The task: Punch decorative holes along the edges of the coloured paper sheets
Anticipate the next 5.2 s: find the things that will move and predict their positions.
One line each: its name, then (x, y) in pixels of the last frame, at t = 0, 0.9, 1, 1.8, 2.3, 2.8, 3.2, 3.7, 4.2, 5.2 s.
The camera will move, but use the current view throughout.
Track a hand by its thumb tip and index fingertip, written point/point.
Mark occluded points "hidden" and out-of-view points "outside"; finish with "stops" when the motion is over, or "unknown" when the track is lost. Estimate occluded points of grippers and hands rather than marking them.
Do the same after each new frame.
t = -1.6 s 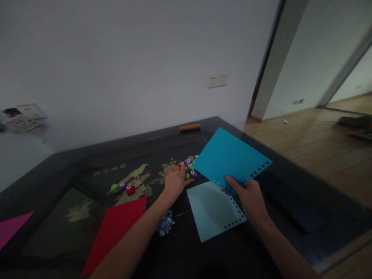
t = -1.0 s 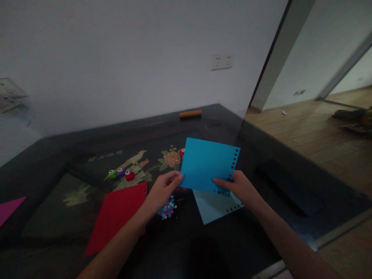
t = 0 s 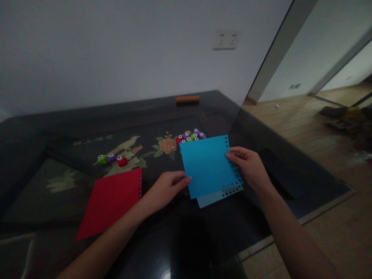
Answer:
bright blue paper sheet: (208, 166) (213, 174) (213, 174) (211, 177) stops
left hand: (192, 177)/(192, 188) (195, 192)/(196, 176) (196, 194)/(196, 175) (195, 195)/(196, 176) (196, 196)/(196, 178) (205, 210)/(211, 194) (204, 208)/(211, 197) (204, 208)/(211, 197) (206, 210)/(213, 194) (95, 180)/(103, 175)
right hand: (226, 155)/(226, 151) (224, 161)/(223, 156) (224, 162)/(223, 156) (225, 160)/(223, 156) (225, 162)/(222, 157) (225, 162)/(222, 157) (224, 162)/(222, 157) (225, 162)/(222, 158) (225, 162)/(223, 158) (226, 151)/(225, 150)

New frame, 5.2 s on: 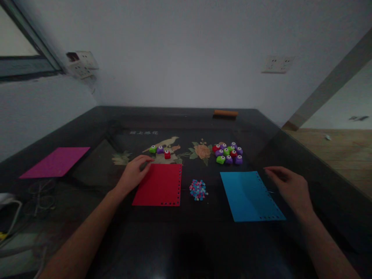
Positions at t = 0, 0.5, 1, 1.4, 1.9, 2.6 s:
red paper sheet: (160, 184) (160, 184) (161, 185) (161, 183) (159, 182) (171, 161)
left hand: (151, 164)/(155, 162) (158, 171)/(159, 162) (160, 179)/(158, 162) (160, 178)/(158, 163) (156, 167)/(153, 155) (165, 179)/(165, 177)
right hand: (268, 171)/(266, 170) (179, 170)/(178, 167) (173, 176)/(176, 165) (178, 167)/(178, 165) (175, 170)/(176, 173) (186, 144)/(185, 147)

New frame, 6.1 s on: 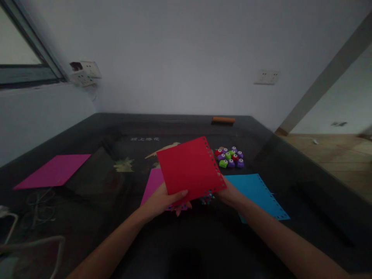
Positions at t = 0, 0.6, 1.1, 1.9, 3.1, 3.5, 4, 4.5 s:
left hand: (189, 190)/(190, 196) (201, 185)/(200, 199) (198, 192)/(196, 208) (200, 197)/(200, 205) (203, 197)/(202, 199) stops
right hand: (201, 179)/(195, 175) (213, 196)/(210, 186) (211, 199)/(209, 188) (211, 200)/(208, 187) (211, 197)/(210, 189) stops

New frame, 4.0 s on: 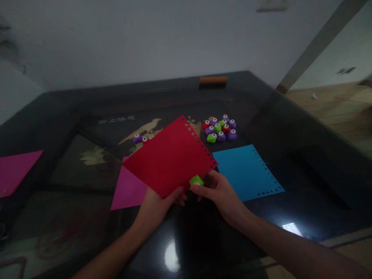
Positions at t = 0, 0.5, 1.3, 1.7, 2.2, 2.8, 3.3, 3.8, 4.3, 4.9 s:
red paper sheet: (171, 158) (172, 159) (171, 158) (171, 158) (171, 159) (171, 158) (170, 159) (168, 159) (163, 157) (147, 149)
green craft punch: (196, 182) (197, 183) (197, 182) (197, 182) (197, 183) (197, 182) (197, 181) (196, 181) (193, 179) (197, 171)
left hand: (183, 186)/(184, 189) (183, 186)/(184, 189) (183, 186)/(184, 190) (183, 187)/(184, 191) (183, 187)/(185, 192) (182, 187)/(184, 191) (183, 188)/(184, 194) (180, 185)/(183, 194) (177, 182)/(178, 197) (171, 174)/(174, 185)
right hand: (191, 187)/(191, 174) (190, 187)/(192, 175) (190, 187)/(192, 175) (190, 187)/(192, 175) (191, 187)/(192, 175) (191, 186)/(191, 173) (191, 184)/(191, 173) (190, 185)/(190, 173) (187, 189)/(187, 170) (201, 167)/(191, 166)

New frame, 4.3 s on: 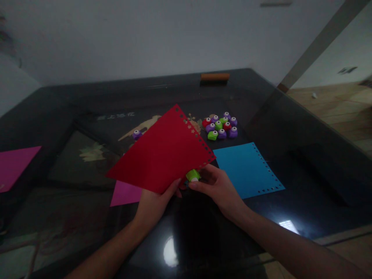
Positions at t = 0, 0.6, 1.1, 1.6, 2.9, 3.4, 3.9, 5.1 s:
red paper sheet: (163, 153) (148, 145) (146, 143) (147, 142) (156, 146) (168, 151) (170, 153) (174, 153)
green craft punch: (194, 176) (198, 167) (197, 168) (196, 171) (234, 161) (261, 116) (244, 124) (246, 128)
left hand: (178, 179)/(179, 194) (171, 171)/(174, 182) (170, 169)/(173, 179) (170, 170)/(173, 179) (172, 172)/(171, 187) (178, 176)/(175, 191) (178, 177)/(175, 192) (180, 179)/(178, 194)
right hand: (188, 186)/(188, 167) (202, 164)/(192, 163) (202, 164)/(192, 165) (198, 171)/(191, 169) (217, 159)/(214, 146) (248, 117)/(249, 113) (237, 126)/(240, 123) (229, 130)/(231, 118)

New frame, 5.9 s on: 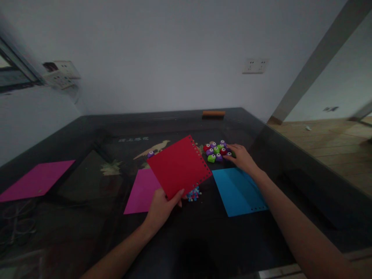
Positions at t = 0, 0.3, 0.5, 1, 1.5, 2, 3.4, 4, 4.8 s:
red paper sheet: (180, 167) (180, 167) (181, 167) (199, 179) (202, 185) (204, 184) (247, 182) (242, 187) (240, 190)
left hand: (183, 188)/(183, 201) (182, 188)/(182, 199) (182, 187)/(183, 197) (192, 202)/(191, 211) (193, 206)/(190, 214) (196, 208)/(192, 218) (222, 210)/(234, 205) (221, 212)/(229, 200) (224, 217)/(230, 200)
right hand: (224, 156)/(224, 145) (227, 151)/(227, 143) (232, 148)/(229, 144) (221, 183)/(215, 175) (219, 184)/(217, 179) (222, 182)/(221, 177) (260, 175)/(260, 170) (253, 180)/(252, 172) (258, 177)/(258, 172)

